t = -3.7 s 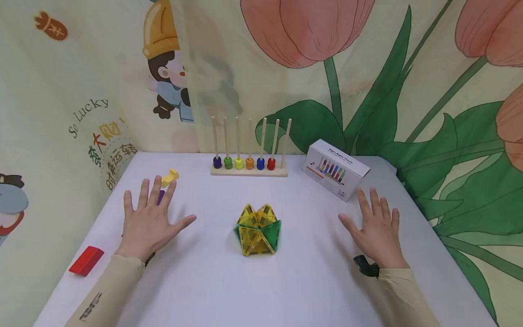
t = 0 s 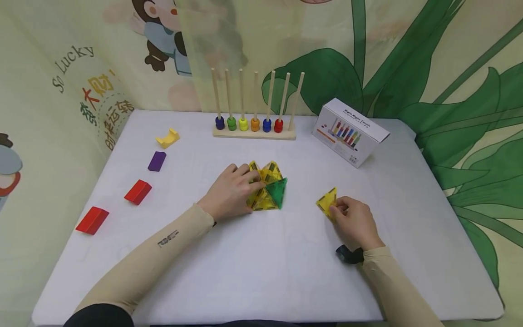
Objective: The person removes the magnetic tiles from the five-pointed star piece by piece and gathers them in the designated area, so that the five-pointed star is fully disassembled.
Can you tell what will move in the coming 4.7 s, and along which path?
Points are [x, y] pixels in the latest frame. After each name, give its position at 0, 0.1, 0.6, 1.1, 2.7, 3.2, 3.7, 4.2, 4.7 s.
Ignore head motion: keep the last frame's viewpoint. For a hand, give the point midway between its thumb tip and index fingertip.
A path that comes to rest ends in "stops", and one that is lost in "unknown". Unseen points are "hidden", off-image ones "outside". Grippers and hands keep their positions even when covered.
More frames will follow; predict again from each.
tall yellow triangular tile: hidden hidden hidden [262, 191] [227, 281] stops
yellow triangular tile: hidden hidden hidden hidden [264, 194] [261, 193] [260, 192] [263, 207] [268, 246]
right hand: [331, 208] [338, 205] [298, 197] [259, 197] unknown

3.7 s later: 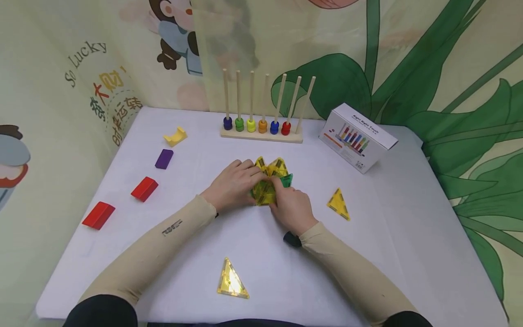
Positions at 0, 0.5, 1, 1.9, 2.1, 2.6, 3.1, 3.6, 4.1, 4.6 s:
magnetic tile star structure: [272, 178] [271, 177] [272, 178] [271, 177] [270, 176] [269, 173] [270, 170] [269, 168] stops
yellow triangular tile: [266, 193] [270, 209] [273, 248] [267, 269] stops
yellow triangular tile: hidden hidden hidden [258, 189] [258, 189] [259, 186] [266, 182] [272, 179] stops
left hand: [261, 191] [260, 191] [260, 192] [259, 187] [250, 166] [255, 171] [253, 171] [251, 176] [248, 172] [262, 180]
right hand: [270, 192] [271, 210] [272, 244] [268, 219] [266, 205] [258, 197] [268, 190] [276, 183] stops

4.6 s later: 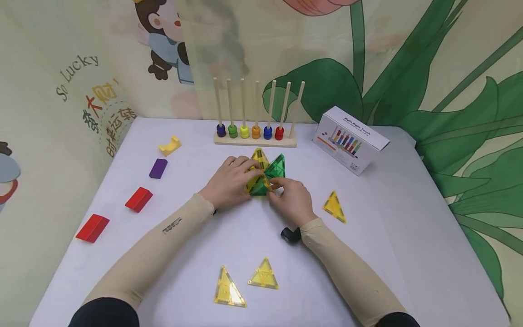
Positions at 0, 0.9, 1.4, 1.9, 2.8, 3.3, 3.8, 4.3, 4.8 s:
yellow triangular tile: [267, 184] [277, 191] [291, 222] [312, 261] stops
right hand: [268, 188] [278, 200] [295, 226] [319, 254] [271, 188] [265, 185] [264, 184] [264, 185] [263, 192]

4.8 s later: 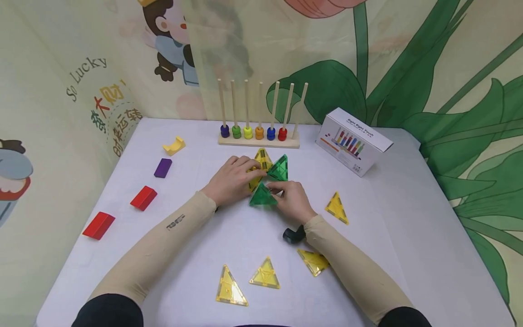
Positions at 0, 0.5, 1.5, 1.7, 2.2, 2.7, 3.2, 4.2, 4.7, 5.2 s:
magnetic tile star structure: [269, 167] [266, 169] [266, 169] [266, 169] [266, 169] [266, 169] [266, 170] [265, 170] [261, 174] [260, 176]
green triangular tile: [262, 195] [266, 198] [237, 212] [216, 221] [189, 230] [192, 235] stops
teal triangular tile: [263, 196] [265, 199] [263, 216] [267, 223] [254, 242] stops
left hand: [259, 183] [256, 185] [238, 209] [218, 216] [191, 220] [235, 167] [254, 161] [250, 169] [246, 177] [245, 182]
right hand: [266, 192] [268, 196] [268, 214] [269, 221] [257, 237] [255, 224] [256, 199] [258, 193] [266, 191] [269, 191]

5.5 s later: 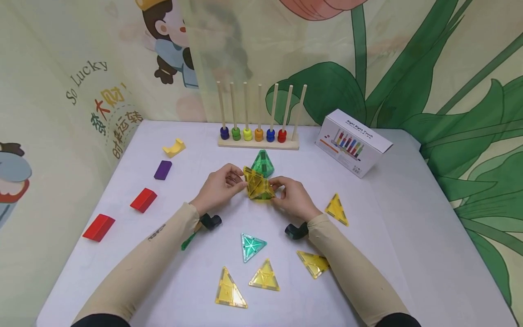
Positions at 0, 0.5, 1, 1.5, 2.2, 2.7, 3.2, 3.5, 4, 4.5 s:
yellow triangular tile: [262, 189] [264, 189] [265, 190] [279, 186] [309, 177] stops
left hand: [242, 180] [258, 187] [259, 190] [258, 190] [258, 190] [258, 190] [259, 190] [259, 192] [261, 194] [263, 195]
right hand: [269, 192] [267, 191] [268, 191] [276, 193] [311, 182] [269, 189] stops

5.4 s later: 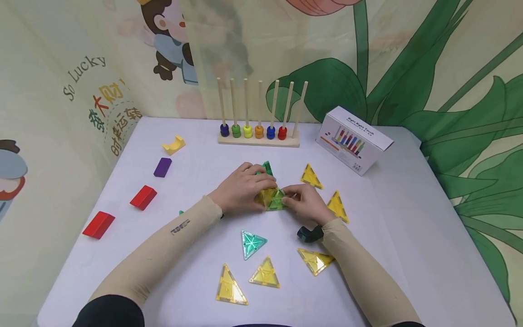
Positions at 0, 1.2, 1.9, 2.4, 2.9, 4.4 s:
magnetic tile star structure: [266, 184] [262, 186] [262, 185] [262, 185] [264, 185] [250, 187]
light green triangular tile: [276, 201] [275, 201] [299, 220] [304, 219] stops
yellow triangular tile: [263, 196] [256, 186] [208, 182] [208, 180] stops
yellow triangular tile: hidden hidden [265, 191] [265, 191] [266, 191] [277, 186]
left hand: [270, 198] [257, 187] [207, 174] [231, 174] [260, 182] [241, 193]
right hand: [279, 197] [278, 200] [302, 216] [309, 210] [281, 202] [280, 185]

